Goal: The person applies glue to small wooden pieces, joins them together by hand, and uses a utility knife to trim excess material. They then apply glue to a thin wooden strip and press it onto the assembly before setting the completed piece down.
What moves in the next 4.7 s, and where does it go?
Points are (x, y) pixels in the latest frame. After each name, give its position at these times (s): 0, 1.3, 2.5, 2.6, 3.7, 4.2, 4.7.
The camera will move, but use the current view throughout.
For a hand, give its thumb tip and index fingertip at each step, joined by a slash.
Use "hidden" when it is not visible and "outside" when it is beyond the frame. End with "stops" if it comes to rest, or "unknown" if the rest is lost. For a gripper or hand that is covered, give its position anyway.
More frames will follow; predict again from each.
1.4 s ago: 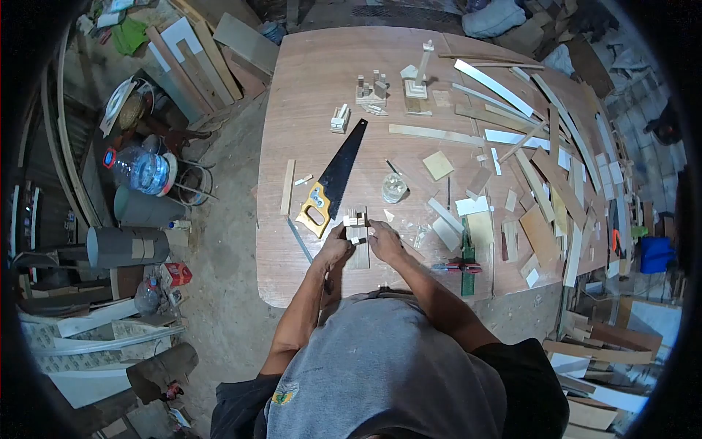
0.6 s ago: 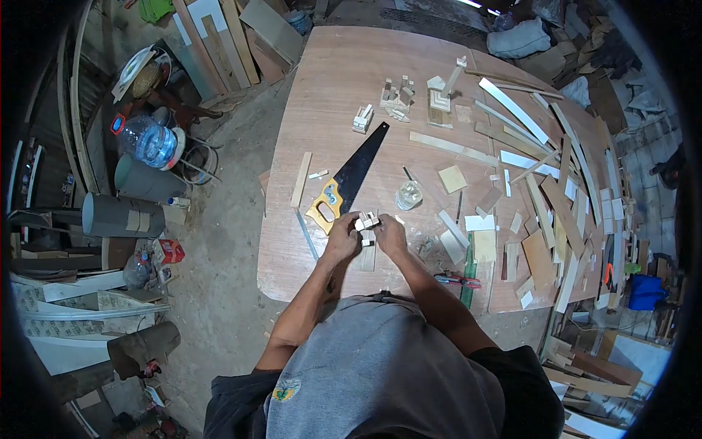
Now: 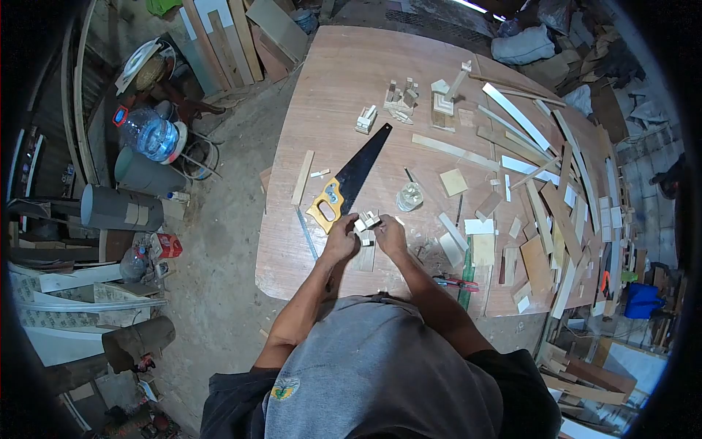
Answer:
small wooden block tower assembly: (367, 224) (368, 224) (368, 224) (368, 224) (427, 285) (441, 290) (445, 282)
flat wooden base board: (365, 258) (365, 258) (368, 242) (369, 243) hidden (472, 295) (473, 293)
left hand: (350, 234)/(357, 216) (346, 248)/(347, 232) (376, 250)/(357, 242) (376, 251)/(358, 241) (418, 307)/(429, 271) (432, 312)/(447, 277) (437, 312)/(446, 278)
right hand: (377, 227)/(378, 220) (376, 236)/(379, 229) (449, 247)/(457, 239) (451, 249)/(459, 239) (455, 308)/(459, 269) (465, 312)/(475, 282) (463, 306)/(480, 278)

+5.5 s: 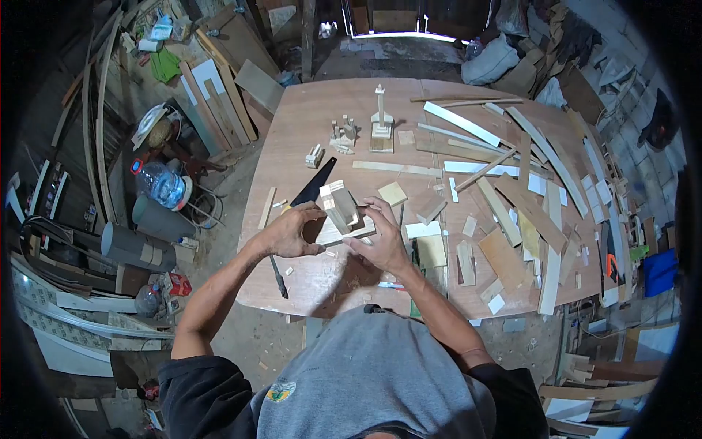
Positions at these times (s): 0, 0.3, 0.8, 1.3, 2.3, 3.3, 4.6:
small wooden block tower assembly: (338, 205) (335, 176) (328, 161) (323, 161) (316, 209) (332, 216) (343, 236)
flat wooden base board: (343, 232) (337, 214) (324, 208) (295, 215) (241, 240) (248, 236) (266, 243)
left hand: (319, 251)/(324, 215) (312, 227)/(318, 191) (298, 215)/(307, 178) (291, 218)/(301, 181) (297, 254)/(287, 232) (305, 268)/(292, 246) (321, 276)/(306, 252)
right hand: (347, 242)/(359, 210) (342, 219)/(357, 187) (332, 208)/(351, 172) (312, 201)/(337, 175) (301, 227)/(318, 198) (332, 224)/(340, 204) (340, 249)/(345, 222)

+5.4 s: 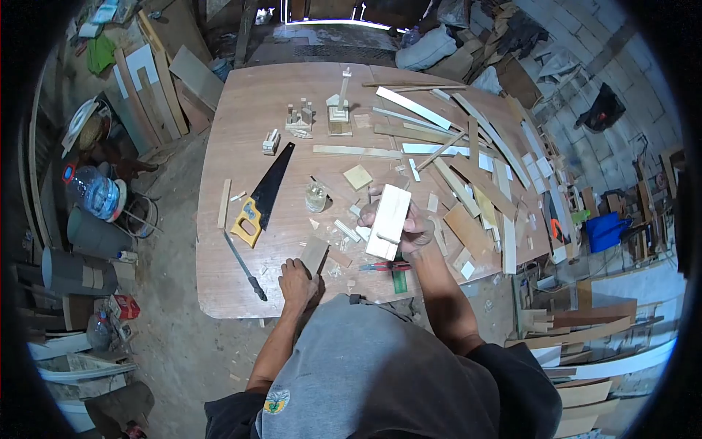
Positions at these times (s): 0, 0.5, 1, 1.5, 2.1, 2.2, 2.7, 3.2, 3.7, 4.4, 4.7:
small wooden block tower assembly: (388, 221) (365, 207) (362, 198) (367, 193) (355, 181) (344, 176) (352, 165) (347, 164) (345, 166) (343, 167) (355, 178)
flat wooden base board: (314, 256) (316, 274) stops
left hand: (316, 278)/(301, 268) (326, 251)/(317, 236) (363, 258)/(317, 168) (374, 249)/(351, 136) (371, 225)/(331, 125) (361, 214)/(318, 125) (369, 198)/(331, 120) (360, 193)/(328, 122) (354, 196)/(327, 125) (359, 202)/(325, 125) (362, 219)/(346, 124)
right hand: (408, 228)/(369, 191) (385, 215)/(352, 164) (385, 200)/(344, 148) (390, 194)/(346, 145) (389, 159)/(367, 138) (383, 182)/(387, 165) (367, 202)/(378, 192) (361, 199)/(374, 193) (359, 201)/(370, 196) (363, 203)/(372, 192) (383, 202)/(379, 182)

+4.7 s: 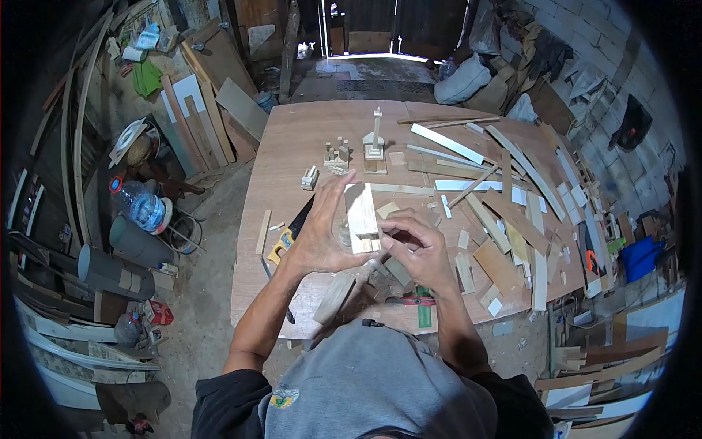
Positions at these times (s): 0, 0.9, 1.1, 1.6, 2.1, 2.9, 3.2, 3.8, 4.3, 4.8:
small wooden block tower assembly: (362, 217) (368, 231) (367, 229) (365, 228) (366, 230) (369, 229) (367, 229) (366, 223) (374, 228) (379, 226)
left hand: (369, 254)/(353, 170) (370, 267)/(367, 183) (366, 264)/(364, 181) (365, 263)/(362, 181) (367, 266)/(363, 183) (371, 266)/(370, 183) (371, 264)/(368, 183) (370, 265)/(356, 175) (373, 264)/(373, 187) (377, 266)/(377, 192)
right hand: (387, 239)/(384, 221) (387, 255)/(374, 244) (384, 263)/(371, 241) (380, 271)/(366, 241) (381, 272)/(367, 244) (391, 254)/(377, 241) (389, 253)/(375, 241) (391, 253)/(390, 234) (391, 245)/(392, 235) (392, 249)/(393, 241)

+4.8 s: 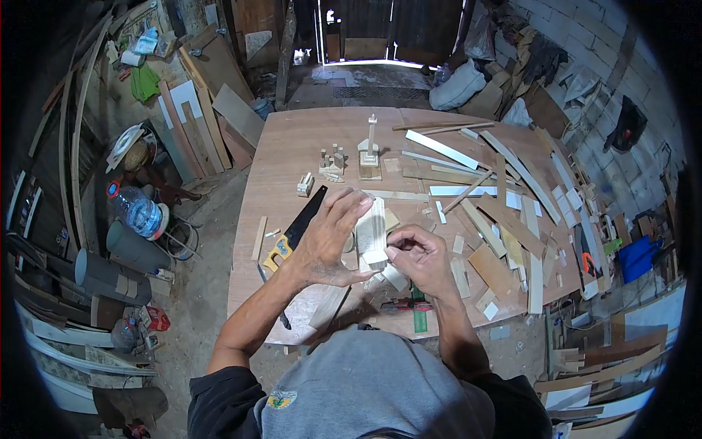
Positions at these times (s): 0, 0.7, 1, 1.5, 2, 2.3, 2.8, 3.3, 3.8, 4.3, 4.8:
small wooden block tower assembly: (372, 232) (372, 235) (367, 224) (361, 221) (356, 221) (355, 221) (358, 228) (367, 236) (366, 238) (364, 226) (358, 224)
left hand: (370, 271)/(369, 198) (371, 272)/(370, 199) (374, 258)/(358, 189) (367, 254)/(349, 188) (362, 253)/(346, 188) (361, 252)/(343, 187) (362, 265)/(349, 188) (369, 274)/(364, 193) (367, 275)/(362, 197) (368, 257)/(352, 191) (364, 254)/(346, 190)
right hand: (385, 255)/(386, 247) (384, 276)/(386, 250) (377, 264)/(389, 253) (368, 260)/(381, 253) (366, 257)/(376, 253) (364, 257)/(374, 251) (378, 271)/(383, 234) (374, 281)/(368, 252) (376, 283)/(371, 255) (371, 260)/(382, 253) (366, 255)/(376, 253)

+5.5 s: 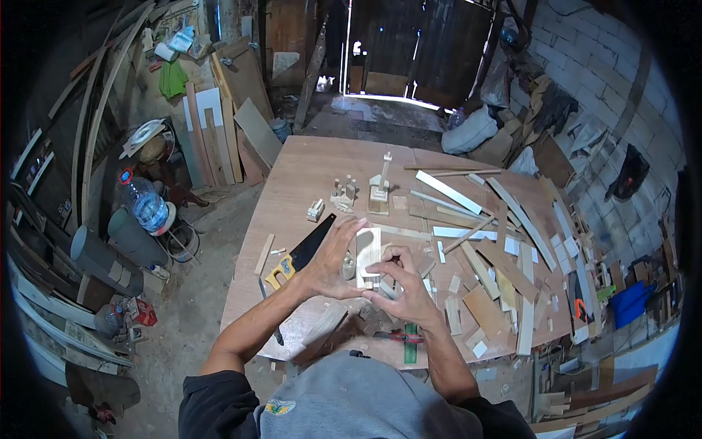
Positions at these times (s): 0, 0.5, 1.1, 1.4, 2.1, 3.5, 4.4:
small wooden block tower assembly: (369, 257) (360, 261) (363, 277) (353, 290) (322, 278) stops
left hand: (369, 291)/(363, 221) (362, 295)/(349, 226) (355, 311)/(368, 254) (346, 313)/(347, 254) (291, 320)/(296, 317) (271, 321)/(275, 321) (269, 322)/(273, 322)
right hand: (367, 298)/(369, 270) (382, 288)/(393, 240) (359, 278)/(369, 265) (356, 276)/(366, 269) (330, 266)/(330, 266) (322, 282)/(324, 270) (323, 286)/(318, 262)

